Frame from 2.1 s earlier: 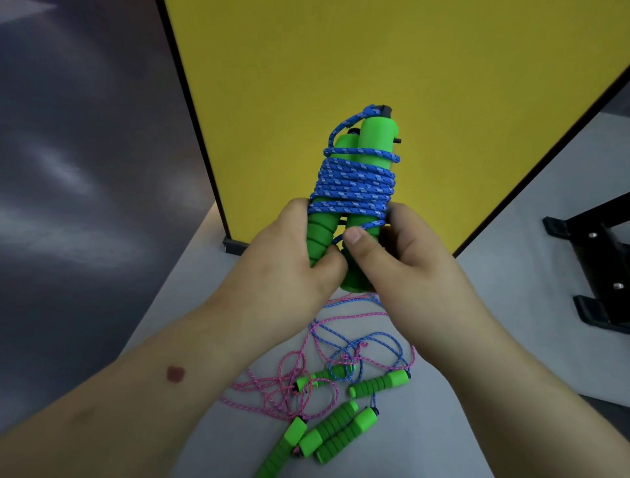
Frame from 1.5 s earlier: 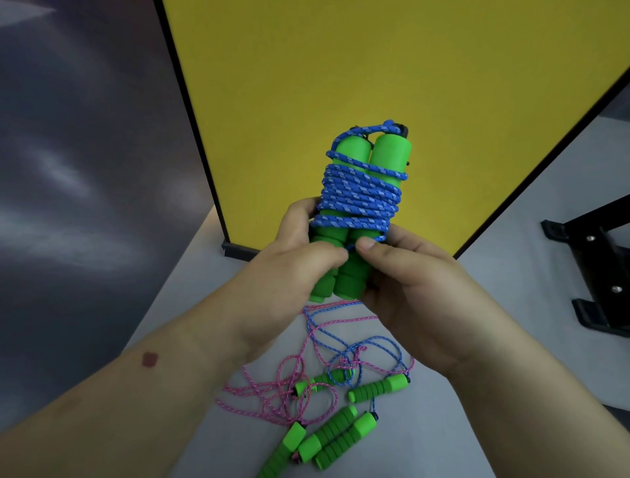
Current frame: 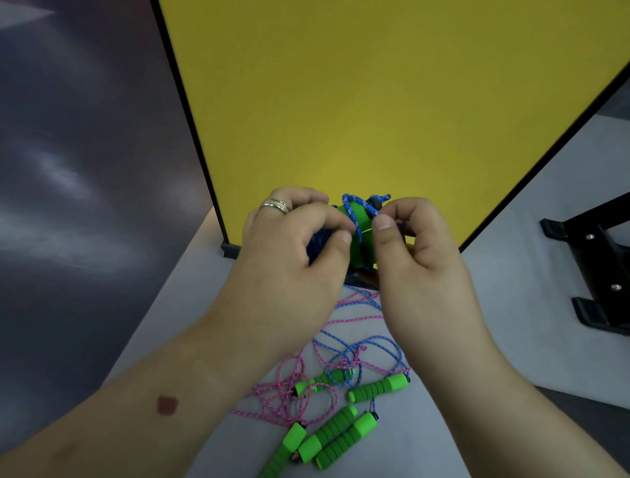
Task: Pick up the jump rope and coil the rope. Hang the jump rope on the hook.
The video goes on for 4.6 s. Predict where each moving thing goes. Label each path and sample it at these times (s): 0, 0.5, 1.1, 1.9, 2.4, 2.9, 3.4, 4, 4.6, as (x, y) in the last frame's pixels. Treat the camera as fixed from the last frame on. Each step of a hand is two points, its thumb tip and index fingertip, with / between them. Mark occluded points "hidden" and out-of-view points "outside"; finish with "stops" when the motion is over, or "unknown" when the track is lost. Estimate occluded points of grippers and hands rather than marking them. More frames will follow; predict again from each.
blue jump rope with green handles: (349, 232) (330, 247) (335, 287) outside hidden hidden hidden hidden hidden
left hand: (341, 232)/(357, 230) (324, 219)/(327, 226) (334, 233)/(342, 239) outside unknown
right hand: (378, 213)/(368, 223) (345, 241)/(334, 234) (354, 232)/(347, 247) outside unknown

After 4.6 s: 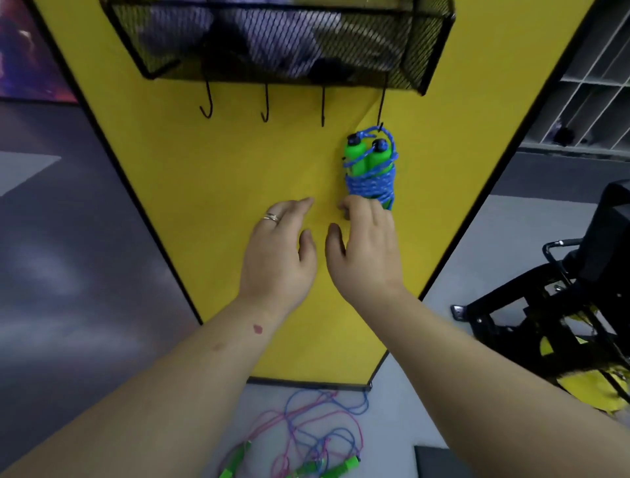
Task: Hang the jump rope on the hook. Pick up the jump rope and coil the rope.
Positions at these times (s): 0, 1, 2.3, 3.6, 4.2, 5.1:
pink jump rope with green handles: outside outside (293, 461) outside outside outside
left hand: (301, 234)/(307, 200) (273, 474)/(268, 440) (288, 457)/(292, 446) (270, 456)/(276, 455) outside/(295, 463) (295, 464)/(295, 450)
right hand: (338, 227)/(341, 209) (303, 471)/(306, 443) (299, 462)/(304, 445) (287, 473)/outside (292, 451)/(290, 455) (295, 454)/(291, 451)

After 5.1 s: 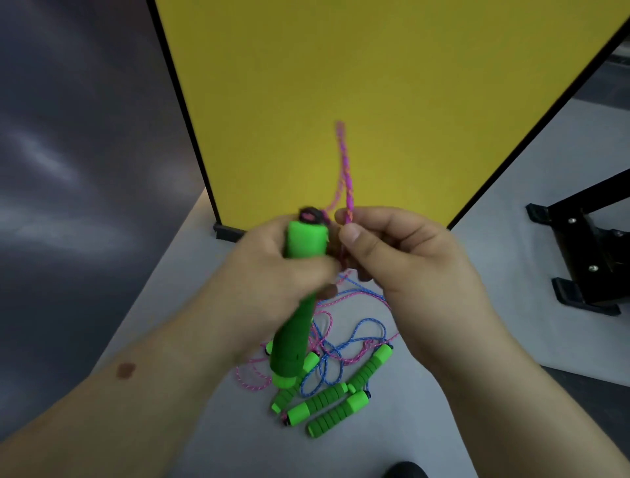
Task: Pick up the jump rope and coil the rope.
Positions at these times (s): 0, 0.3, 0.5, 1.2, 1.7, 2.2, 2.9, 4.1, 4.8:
pink jump rope with green handles: (302, 296) (293, 280) (286, 276) (290, 284) (277, 265) (284, 274) (284, 280) (281, 258) (279, 266)
left hand: (341, 262)/(340, 238) (326, 234)/(313, 223) (309, 229)/(306, 213) (319, 244)/(313, 216) (300, 215)/(291, 194) (315, 228)/(306, 208) (313, 231)/(304, 212) (304, 203)/(291, 174) (304, 206)/(290, 183)
right hand: (346, 233)/(336, 224) (329, 252)/(309, 275) (333, 258)/(316, 266) (328, 252)/(316, 259) (319, 262)/(305, 275) (324, 253)/(309, 272) (320, 259)/(308, 268) (319, 251)/(305, 266) (322, 245)/(315, 261)

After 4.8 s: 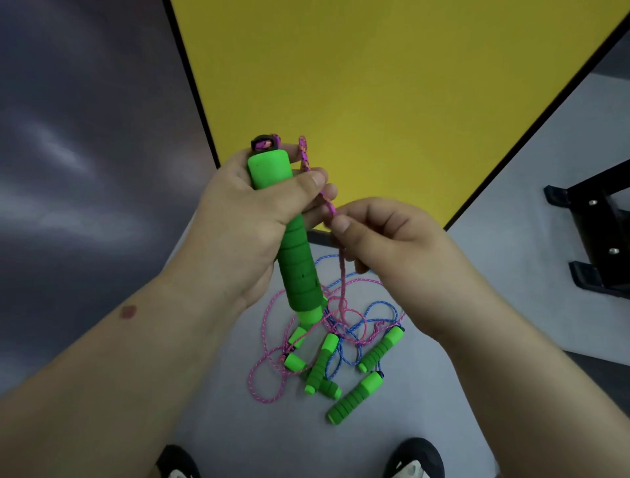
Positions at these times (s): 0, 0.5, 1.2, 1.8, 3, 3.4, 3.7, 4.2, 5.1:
pink jump rope with green handles: (293, 239) (269, 222) (299, 244) (290, 240) (301, 258) (288, 239) (310, 264) (311, 271) (291, 232)
left hand: (318, 179)/(303, 158) (280, 165)/(256, 153) (326, 193)/(304, 176) (312, 185)/(293, 171) (335, 216)/(320, 193) (314, 187)/(295, 173) (357, 228)/(335, 202) (361, 237)/(345, 215) (317, 179)/(293, 163)
right hand: (336, 219)/(329, 234) (337, 215)/(320, 233) (333, 232)/(321, 242) (333, 235)/(322, 248) (347, 209)/(331, 213) (339, 228)/(328, 243) (363, 194)/(349, 199) (361, 195)/(343, 198) (327, 236)/(318, 251)

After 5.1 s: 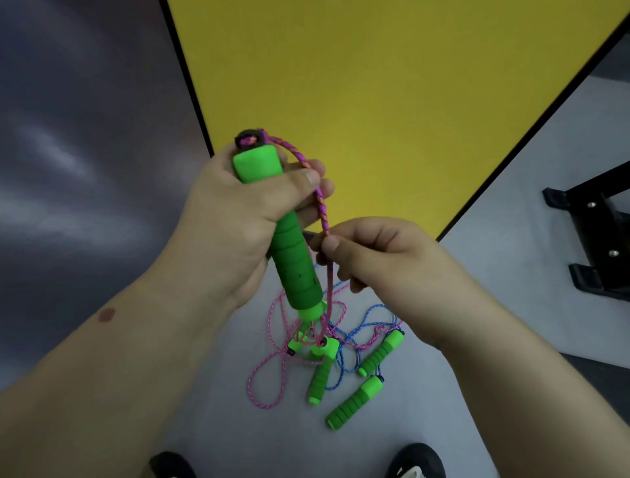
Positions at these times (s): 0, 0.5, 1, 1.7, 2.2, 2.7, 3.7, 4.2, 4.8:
pink jump rope with green handles: (289, 237) (293, 238) (291, 239) (299, 250) (309, 254) (304, 256) (313, 312) (330, 292) (293, 204)
left hand: (315, 184)/(291, 167) (324, 184)/(298, 168) (322, 187)/(291, 166) (323, 191)/(297, 173) (342, 206)/(310, 186) (326, 201)/(301, 188) (364, 298)/(368, 254) (364, 309)/(365, 249) (325, 217)/(330, 217)
right hand: (326, 241)/(317, 256) (327, 238)/(317, 252) (328, 230)/(317, 238) (324, 237)/(317, 254) (348, 216)/(331, 210) (348, 210)/(337, 200) (322, 232)/(318, 218) (346, 205)/(355, 215) (369, 195)/(356, 229)

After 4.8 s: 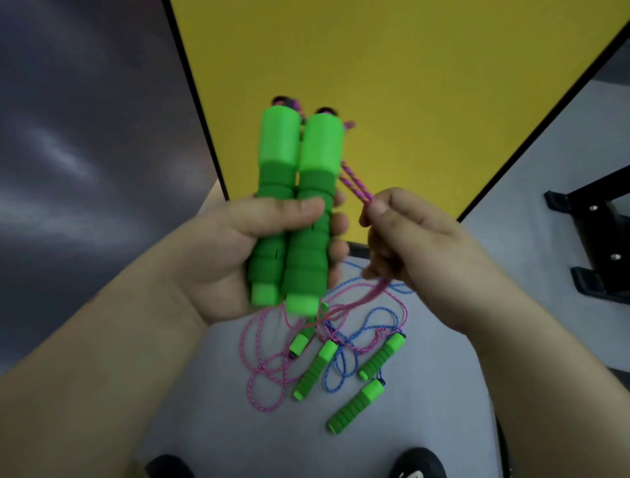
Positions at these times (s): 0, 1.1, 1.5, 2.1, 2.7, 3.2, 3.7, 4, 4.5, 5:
pink jump rope with green handles: (297, 207) (302, 242) (336, 271) (328, 266) (313, 198) (339, 270) (337, 186) (312, 209) (348, 220) (325, 216)
left hand: (329, 220)/(333, 220) (302, 279)/(298, 258) (319, 357)/(343, 322) (326, 305)/(325, 248) (313, 257)/(304, 209) (312, 292)/(337, 251) (316, 234)/(321, 189) (298, 237)/(303, 199) (289, 276)/(319, 205) (309, 235)/(302, 202)
right hand: (373, 198)/(360, 233) (361, 234)/(344, 249) (353, 247)/(367, 258) (338, 235)/(339, 249) (353, 229)/(340, 250) (344, 234)/(357, 237) (366, 218)/(360, 253) (335, 248)/(332, 263) (353, 228)/(344, 236) (341, 271)/(341, 283)

